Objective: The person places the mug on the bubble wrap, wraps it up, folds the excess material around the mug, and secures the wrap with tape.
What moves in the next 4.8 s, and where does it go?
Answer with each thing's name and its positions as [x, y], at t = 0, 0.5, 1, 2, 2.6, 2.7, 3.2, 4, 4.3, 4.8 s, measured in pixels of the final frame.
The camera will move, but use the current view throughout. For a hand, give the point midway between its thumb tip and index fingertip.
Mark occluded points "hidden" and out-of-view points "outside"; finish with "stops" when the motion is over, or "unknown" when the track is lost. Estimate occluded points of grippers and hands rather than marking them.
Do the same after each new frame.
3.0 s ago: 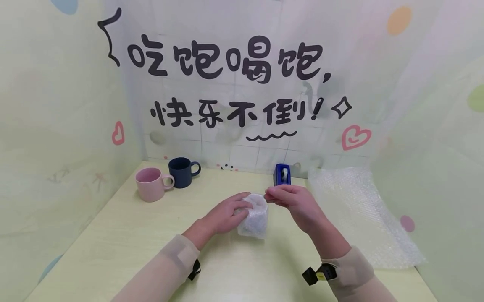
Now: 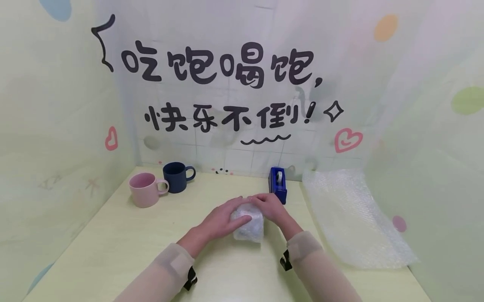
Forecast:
bubble-wrapped mug: [248, 221] [248, 220] [247, 217] [248, 214] [250, 187] [250, 184] [252, 178] stops
left hand: [243, 211] [244, 212] [236, 198] [229, 207] [235, 189] [236, 186] [238, 182] [228, 201] [221, 211] [221, 215]
right hand: [242, 199] [248, 194] [236, 229] [253, 220] [252, 192] [252, 189] [253, 186] [305, 216] [325, 243] [328, 243]

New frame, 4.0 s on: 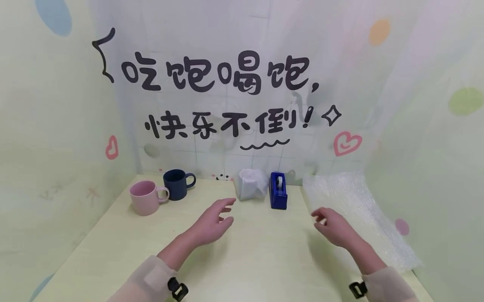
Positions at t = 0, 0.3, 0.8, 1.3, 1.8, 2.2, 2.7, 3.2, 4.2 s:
bubble wrap sheet: [357, 220] [357, 220] [357, 221] [352, 214] [320, 194] [254, 203] [243, 241] stops
left hand: [228, 207] [221, 217] [221, 221] [222, 222] [220, 217] [188, 189] [198, 243] [198, 242] [145, 178]
right hand: [305, 220] [326, 247] [329, 247] [333, 229] [302, 230] [287, 251] [280, 268] [273, 245] [273, 246]

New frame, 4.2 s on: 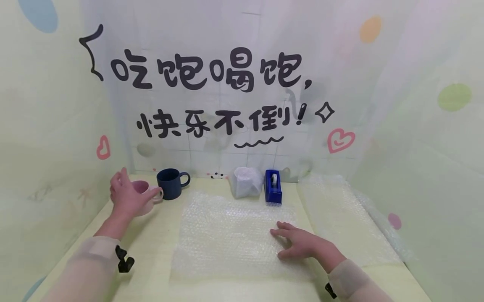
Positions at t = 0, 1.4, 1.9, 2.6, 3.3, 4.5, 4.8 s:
pink mug: [141, 195] [183, 181] [237, 202] [250, 215] [247, 217] stops
left hand: [138, 178] [180, 176] [233, 196] [246, 209] [242, 215] stops
right hand: [268, 244] [268, 243] [267, 244] [268, 244] [267, 244] [270, 209] [251, 206]

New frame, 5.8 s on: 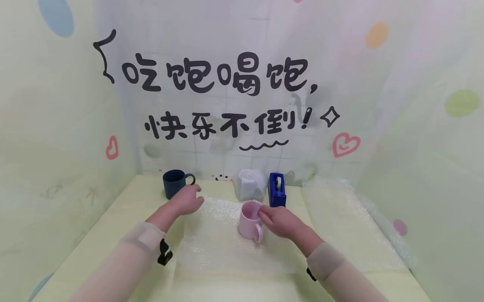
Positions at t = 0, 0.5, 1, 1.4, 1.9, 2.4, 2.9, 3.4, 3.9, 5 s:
bubble wrap sheet: [234, 240] [233, 239] [240, 243] [242, 240] [242, 241] [248, 243] [254, 240] [251, 240] [256, 237] [247, 222]
left hand: [197, 194] [195, 203] [239, 205] [239, 215] [240, 216] [238, 216] [236, 219] [237, 218] [237, 218] [238, 213]
right hand: [253, 215] [252, 215] [252, 215] [252, 214] [250, 211] [242, 220] [243, 219] [246, 235] [252, 273] [243, 202]

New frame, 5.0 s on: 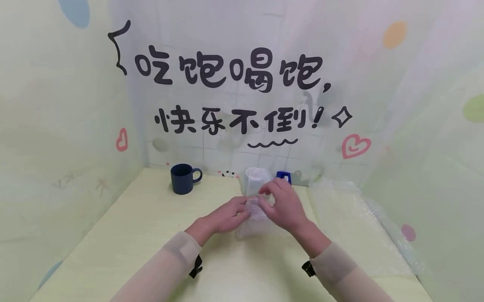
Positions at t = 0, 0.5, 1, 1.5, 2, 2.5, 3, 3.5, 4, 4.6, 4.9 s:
bubble wrap sheet: [255, 220] [252, 221] [255, 219] [258, 220] [254, 236] [253, 237] [256, 223] stops
right hand: [252, 200] [248, 217] [249, 214] [264, 211] [254, 216] [248, 268] [254, 213] [253, 205] [257, 200] [249, 221] [249, 222]

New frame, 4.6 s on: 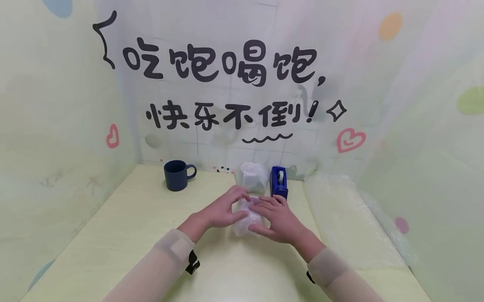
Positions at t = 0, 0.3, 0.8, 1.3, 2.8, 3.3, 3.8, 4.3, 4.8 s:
left hand: [242, 205] [242, 202] [241, 208] [243, 211] stops
right hand: [244, 218] [244, 219] [244, 218] [245, 219] [275, 183] [274, 186] [275, 182] [273, 190] [278, 194]

